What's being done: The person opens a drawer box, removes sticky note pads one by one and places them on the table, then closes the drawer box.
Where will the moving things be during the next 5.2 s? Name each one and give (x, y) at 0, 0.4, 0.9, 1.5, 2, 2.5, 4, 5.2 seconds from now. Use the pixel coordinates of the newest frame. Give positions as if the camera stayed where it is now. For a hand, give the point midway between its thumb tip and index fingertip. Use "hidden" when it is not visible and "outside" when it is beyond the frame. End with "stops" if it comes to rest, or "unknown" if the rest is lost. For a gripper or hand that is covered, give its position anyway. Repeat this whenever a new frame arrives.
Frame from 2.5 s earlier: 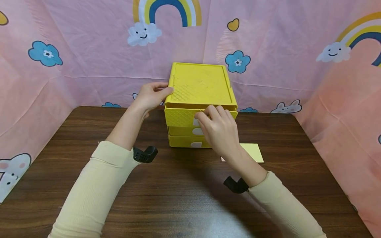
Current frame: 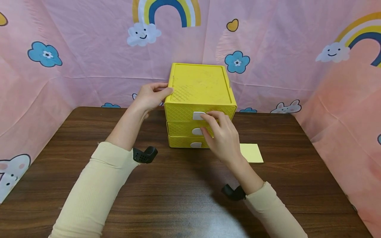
yellow plastic drawer with white handle: (197, 130) (197, 130) (197, 130) (197, 129) (196, 130) (196, 130) (197, 134) (198, 137)
right hand: (196, 121) (198, 126) (197, 129) (194, 131) (195, 129) (195, 129) (194, 137) (195, 146)

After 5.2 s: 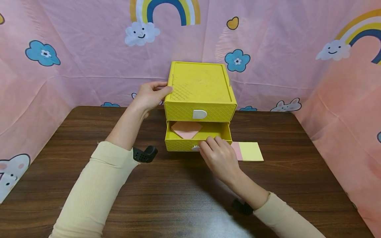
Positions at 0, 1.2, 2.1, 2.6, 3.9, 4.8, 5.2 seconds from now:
yellow plastic drawer with white handle: (198, 137) (198, 141) (199, 146) (198, 149) (198, 154) stops
right hand: (196, 146) (198, 155) (200, 165) (200, 172) (198, 185) (197, 190) (197, 191)

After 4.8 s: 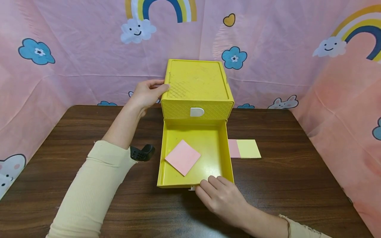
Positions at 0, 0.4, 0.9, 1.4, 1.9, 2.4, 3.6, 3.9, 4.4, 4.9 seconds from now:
right hand: (195, 188) (195, 189) (193, 188) (193, 191) (191, 188) (191, 182) (183, 166) (181, 159) (177, 156) (173, 157)

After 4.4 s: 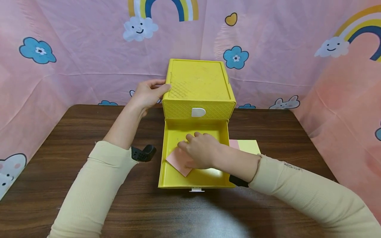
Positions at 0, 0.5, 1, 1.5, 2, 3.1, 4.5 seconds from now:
pink sticky note pad: (182, 159) (181, 160) (180, 161) (180, 160) (183, 160) (184, 158) (196, 156)
right hand: (178, 156) (174, 157) (170, 158) (169, 160) (170, 162) (175, 158) (189, 157)

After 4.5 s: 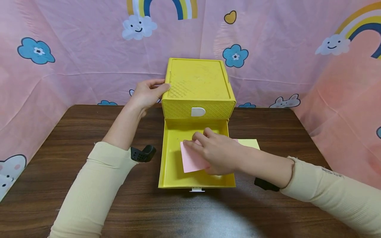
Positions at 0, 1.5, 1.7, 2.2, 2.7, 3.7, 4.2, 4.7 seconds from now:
pink sticky note pad: (195, 156) (226, 149) (231, 147) (244, 143) (250, 142) (257, 143) (261, 145) (266, 146)
right hand: (189, 157) (217, 150) (222, 148) (235, 144) (241, 142) (249, 144) (253, 146) (258, 147)

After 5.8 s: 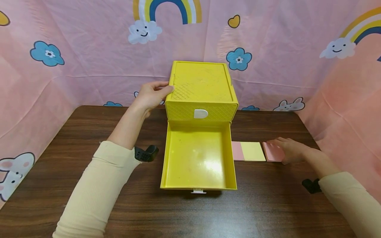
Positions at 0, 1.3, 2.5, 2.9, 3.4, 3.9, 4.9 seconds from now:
right hand: (268, 152) (264, 151) (263, 150) (262, 149) (260, 145) (253, 143) (230, 148)

